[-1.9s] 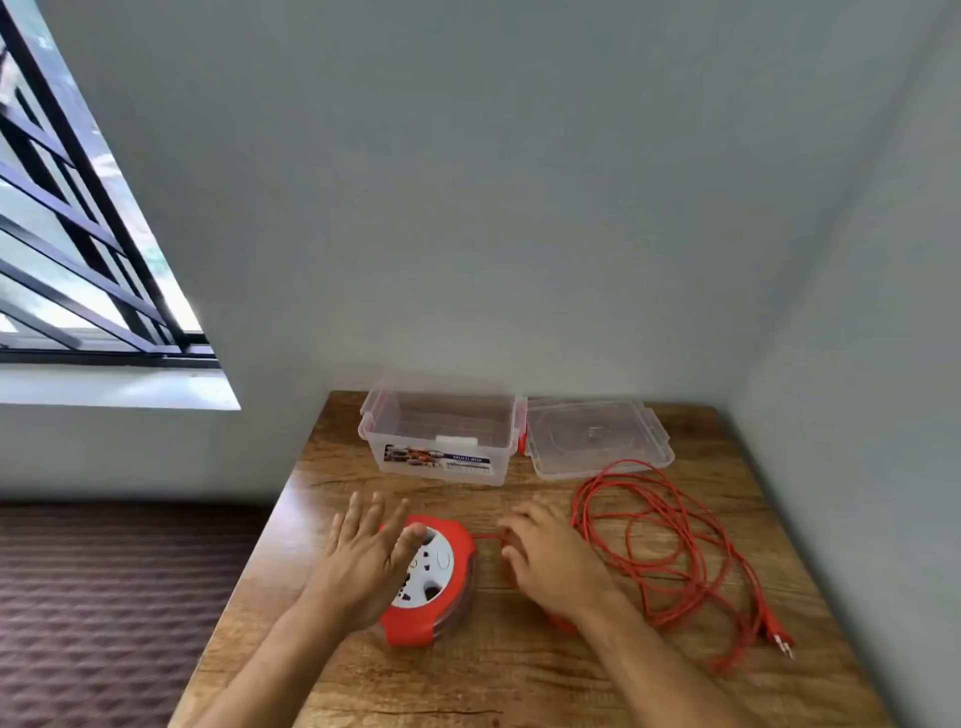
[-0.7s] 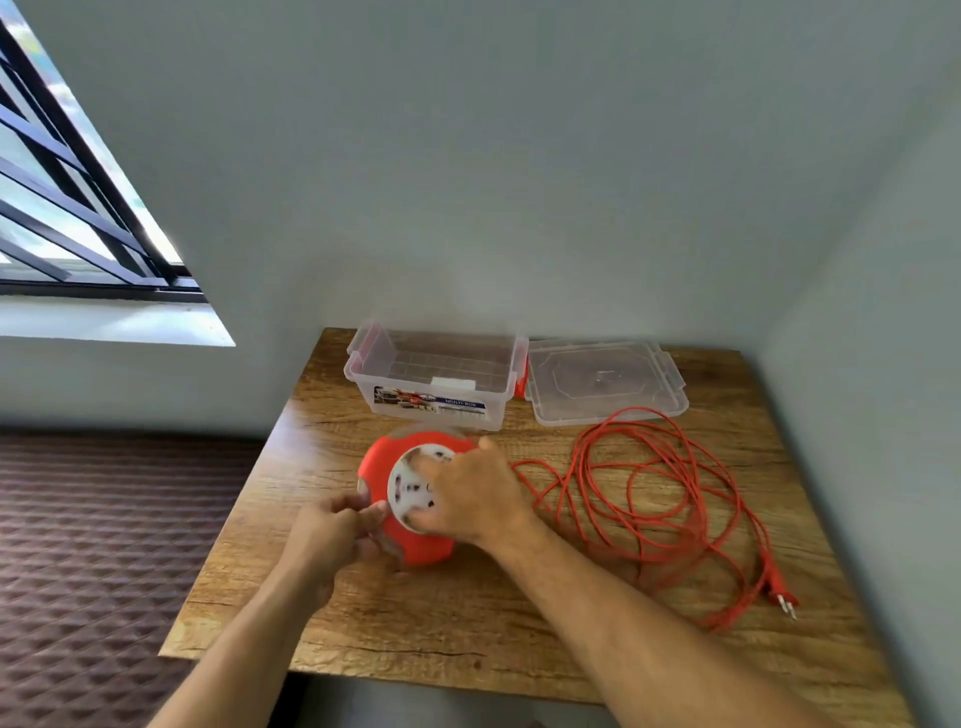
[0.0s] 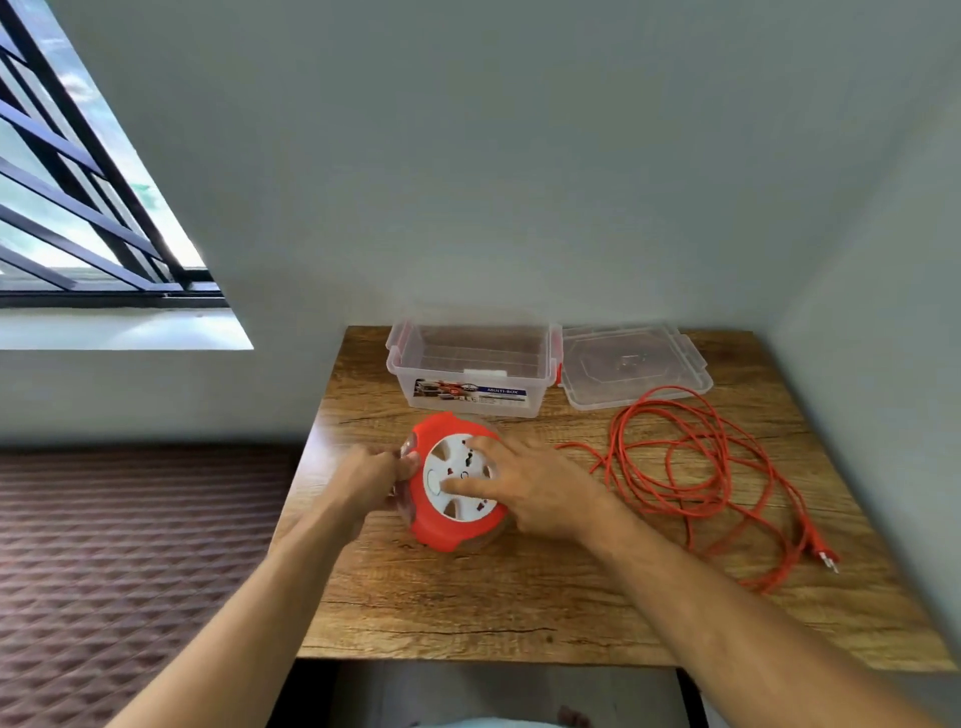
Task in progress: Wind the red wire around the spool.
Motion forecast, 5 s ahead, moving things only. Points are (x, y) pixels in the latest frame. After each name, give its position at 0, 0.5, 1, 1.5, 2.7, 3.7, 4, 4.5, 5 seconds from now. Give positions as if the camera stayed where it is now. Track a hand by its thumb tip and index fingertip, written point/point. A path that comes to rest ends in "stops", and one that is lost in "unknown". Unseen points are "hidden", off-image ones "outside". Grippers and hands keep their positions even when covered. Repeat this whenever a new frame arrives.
red and white extension cord spool: (455, 482) (455, 475) (475, 437) (452, 473) (459, 441) (446, 442) (438, 439) (437, 443) (433, 474)
red wire with plug: (698, 480) (700, 475) (690, 483) (695, 470) (690, 468) (690, 474) (679, 477) (686, 477) (640, 502)
left hand: (414, 455)/(422, 466) (428, 435)/(433, 446) (429, 425)/(442, 429) (427, 416)/(431, 430) (422, 402)/(430, 425) (409, 389)/(413, 413) (403, 388)/(409, 415) (403, 394)/(414, 412) (400, 419)/(408, 441)
right hand: (497, 495)/(444, 474) (473, 497)/(433, 464) (475, 428)/(500, 406) (491, 465)/(434, 480) (500, 441)/(479, 417) (515, 436)/(503, 419) (547, 463)/(531, 433) (518, 473)/(511, 460) (566, 447)/(519, 384)

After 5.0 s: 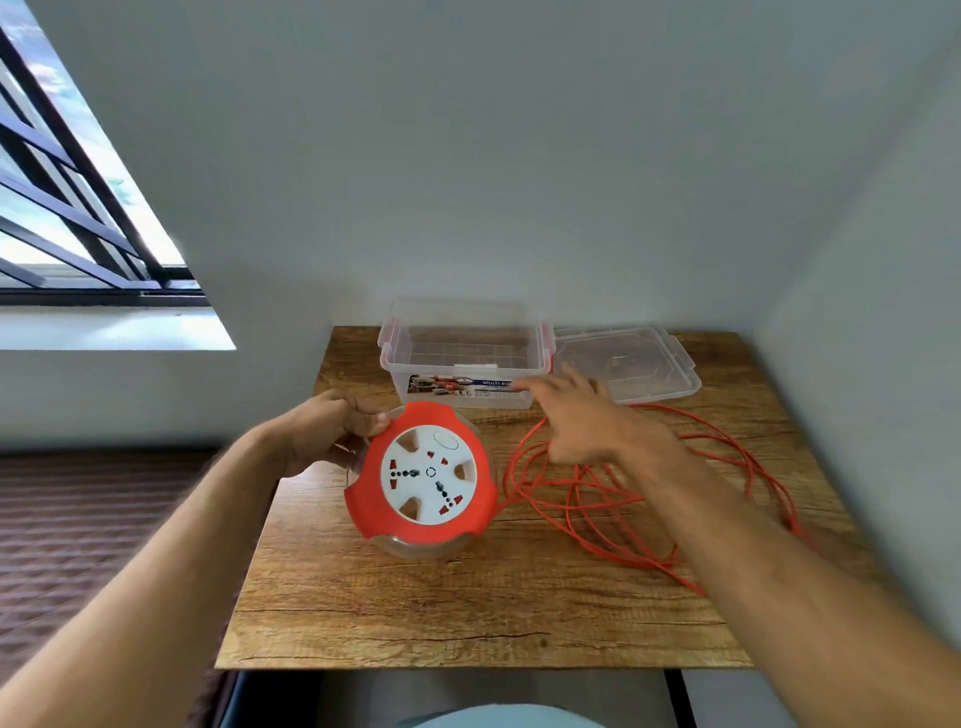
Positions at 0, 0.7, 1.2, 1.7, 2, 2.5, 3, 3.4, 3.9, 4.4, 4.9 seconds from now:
red and white extension cord spool: (425, 477) (422, 474) (452, 438) (483, 424) (459, 421) (448, 444) (485, 417) (472, 406) (452, 436) (480, 368) (464, 383)
red wire with plug: (631, 503) (667, 474) (666, 487) (672, 477) (677, 470) (679, 468) (673, 470) (670, 469) (676, 465) (656, 472) (659, 477)
left hand: (390, 422)/(399, 444) (403, 415)/(401, 444) (413, 408)/(425, 412) (438, 422)/(447, 398) (415, 383)/(431, 397) (431, 380)/(440, 404) (441, 419)/(446, 400) (445, 394)/(438, 418) (439, 370)/(439, 391) (443, 333)/(448, 328) (411, 346)/(422, 353)
right hand: (559, 449)/(511, 385) (424, 489)/(412, 443) (432, 454)/(453, 401) (487, 403)/(478, 429) (482, 438)/(450, 410) (462, 473)/(421, 440) (482, 394)/(486, 416) (482, 397)/(477, 410) (489, 447)/(436, 427) (460, 380)/(491, 330) (499, 368)/(490, 350)

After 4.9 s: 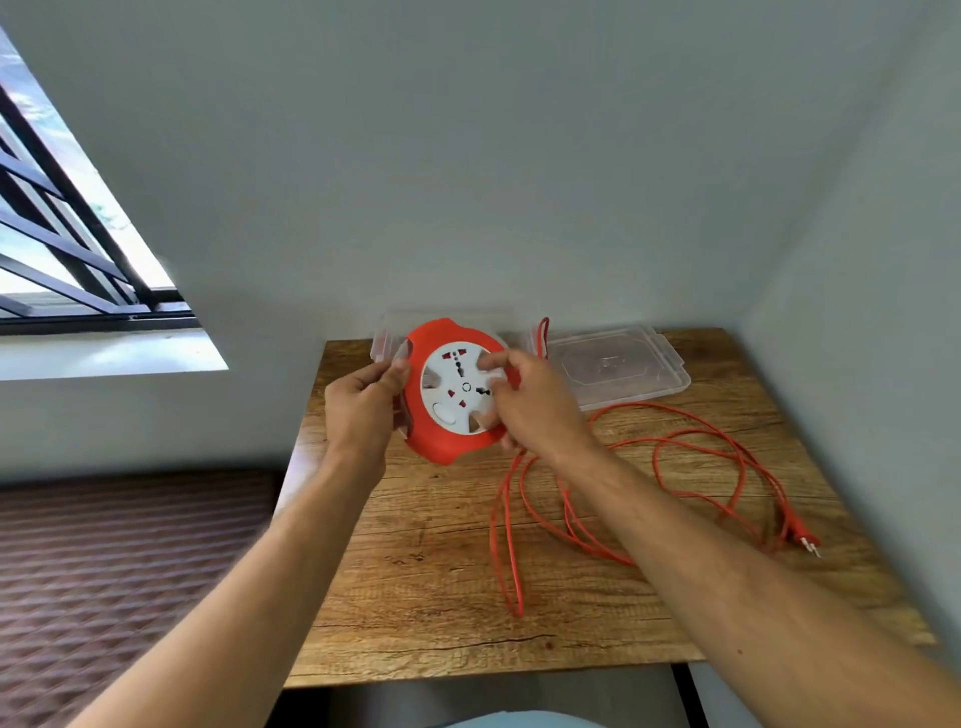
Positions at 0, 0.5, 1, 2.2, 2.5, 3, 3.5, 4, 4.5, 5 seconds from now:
red and white extension cord spool: (458, 390) (451, 427) (447, 413) (463, 320) (444, 329) (434, 394) (459, 366) (448, 366) (444, 402) (443, 411)
red wire with plug: (653, 473) (615, 524) (614, 513) (655, 434) (647, 438) (606, 512) (664, 466) (662, 470) (619, 516) (613, 507)
left hand: (404, 357)/(415, 363) (418, 371)/(416, 385) (423, 352)/(419, 370) (420, 300)/(418, 291) (405, 293)/(413, 297) (444, 329)/(441, 341) (443, 317)/(444, 313) (407, 323)/(414, 333) (437, 340)/(433, 352) (448, 343)/(435, 357)
right hand: (491, 374)/(482, 357) (510, 422)/(437, 435) (492, 429)/(445, 436) (462, 301)/(455, 329) (459, 328)/(465, 349) (465, 403)/(417, 385) (437, 373)/(474, 331) (492, 351)/(477, 349) (471, 401)/(420, 394) (479, 416)/(425, 423)

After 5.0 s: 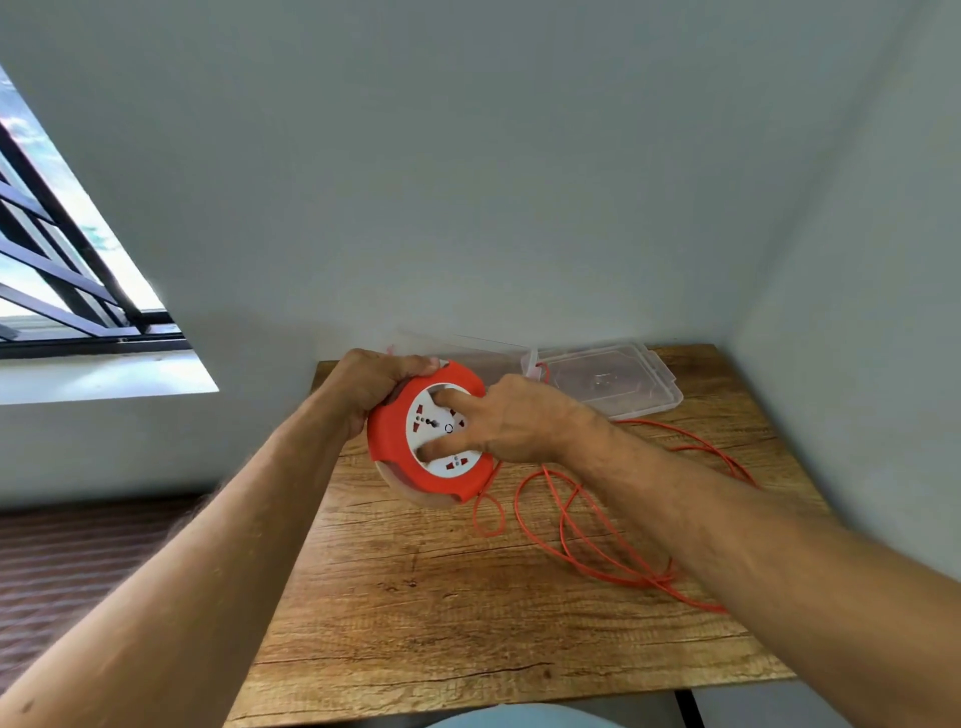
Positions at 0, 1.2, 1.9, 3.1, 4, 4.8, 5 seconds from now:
red and white extension cord spool: (435, 432) (432, 415) (454, 391) (434, 452) (468, 405) (450, 425) (458, 411)
red wire with plug: (608, 528) (612, 526) (658, 484) (623, 547) (663, 480) (668, 474) (655, 487)
left hand: (440, 364)/(428, 378) (426, 352)/(422, 363) (439, 349)/(435, 348) (460, 383)/(446, 390) (441, 372)/(441, 364) (465, 360)/(458, 366) (463, 354)/(455, 357)
right hand: (472, 437)/(417, 445) (485, 418)/(426, 419) (440, 410)/(466, 356) (474, 459)/(417, 454) (479, 397)/(478, 416) (480, 451)/(441, 418) (452, 437)/(462, 381)

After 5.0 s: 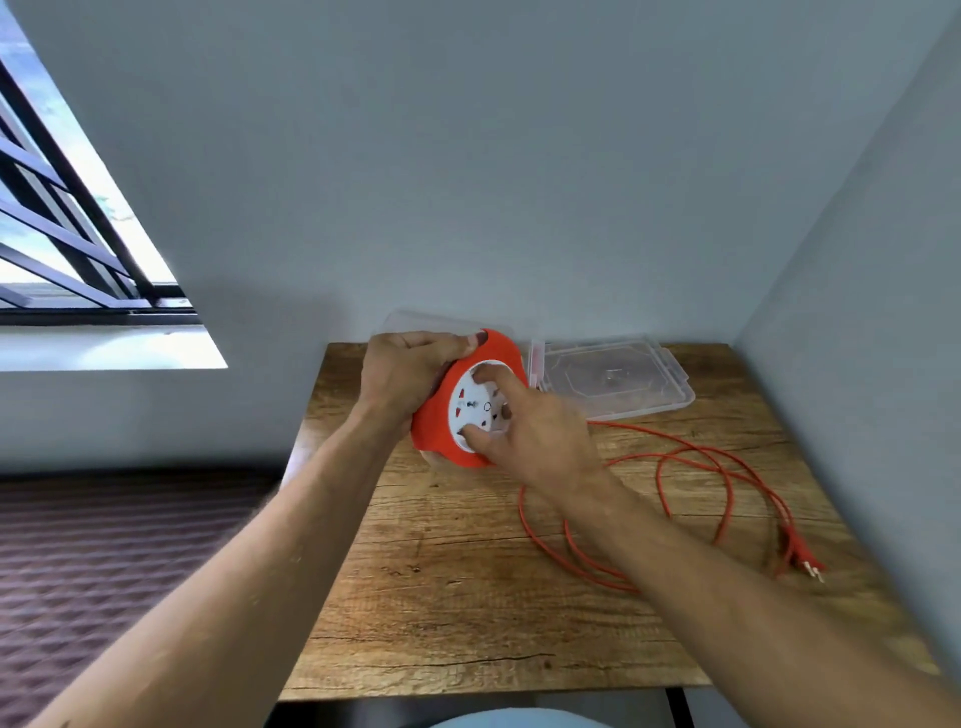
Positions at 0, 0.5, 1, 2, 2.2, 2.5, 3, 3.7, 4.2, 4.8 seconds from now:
red and white extension cord spool: (471, 401) (480, 392) (468, 427) (497, 383) (498, 391) (478, 394) (482, 434) (499, 396) (481, 441) (513, 398)
red wire with plug: (668, 488) (675, 473) (633, 538) (665, 480) (664, 483) (623, 550) (620, 564) (667, 490) (617, 567) (713, 476)
left hand: (479, 343)/(470, 347) (465, 348)/(461, 342) (463, 358)/(469, 368) (482, 347)/(476, 330) (506, 373)/(487, 345) (463, 354)/(459, 350) (499, 377)/(503, 369) (492, 362)/(492, 343) (499, 386)/(503, 379) (508, 375)/(509, 348)
right hand: (464, 427)/(476, 371) (485, 386)/(485, 402) (509, 414)/(476, 397) (493, 361)/(499, 381) (501, 373)/(493, 400) (533, 388)/(520, 353) (505, 461)/(466, 427) (506, 406)/(509, 411) (513, 456)/(465, 443) (521, 383)/(511, 410)

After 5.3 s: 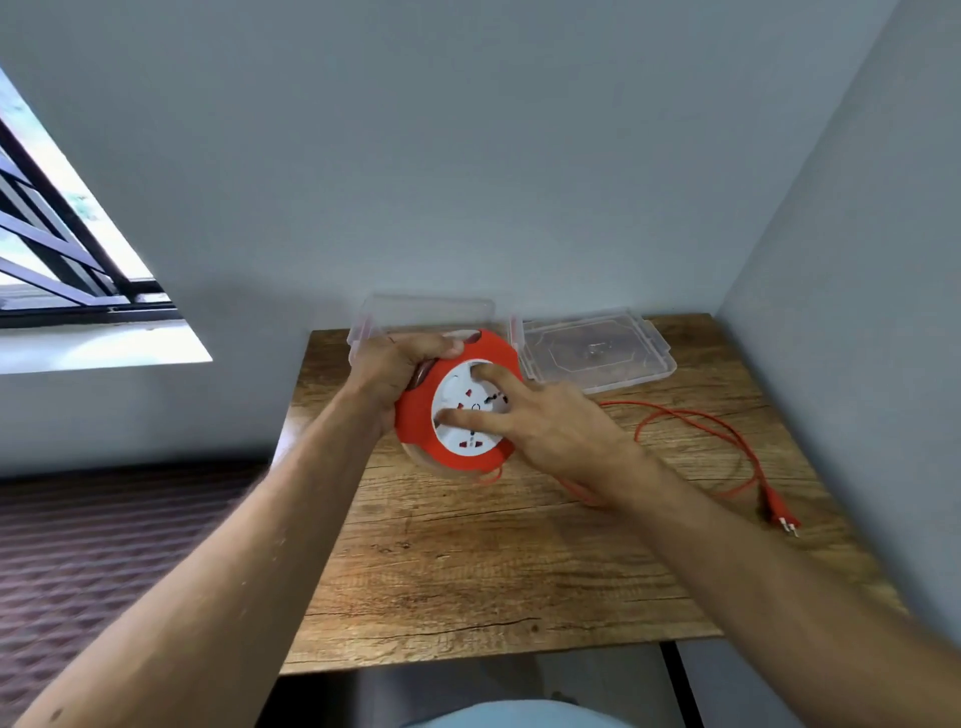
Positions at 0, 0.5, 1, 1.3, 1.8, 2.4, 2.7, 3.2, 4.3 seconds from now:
red and white extension cord spool: (463, 404) (470, 398) (476, 387) (476, 381) (456, 439) (477, 398) (486, 392) (486, 394) (455, 429)
red wire with plug: (691, 435) (683, 430) (676, 425) (676, 425) (672, 428) (651, 422) (652, 418) (649, 421) (657, 415)
left hand: (468, 351)/(446, 328) (477, 359)/(472, 340) (465, 359)/(459, 336) (456, 351)/(452, 331) (464, 378)/(472, 381) (480, 361)/(474, 348) (476, 371)/(468, 344) (471, 343)/(467, 339) (465, 369)/(461, 375)
right hand: (503, 429)/(446, 410) (468, 432)/(461, 377) (461, 387)/(503, 361) (483, 361)/(503, 368) (511, 437)/(445, 450) (464, 413)/(497, 368) (488, 373)/(493, 399) (504, 408)/(521, 394) (503, 449)/(452, 434)

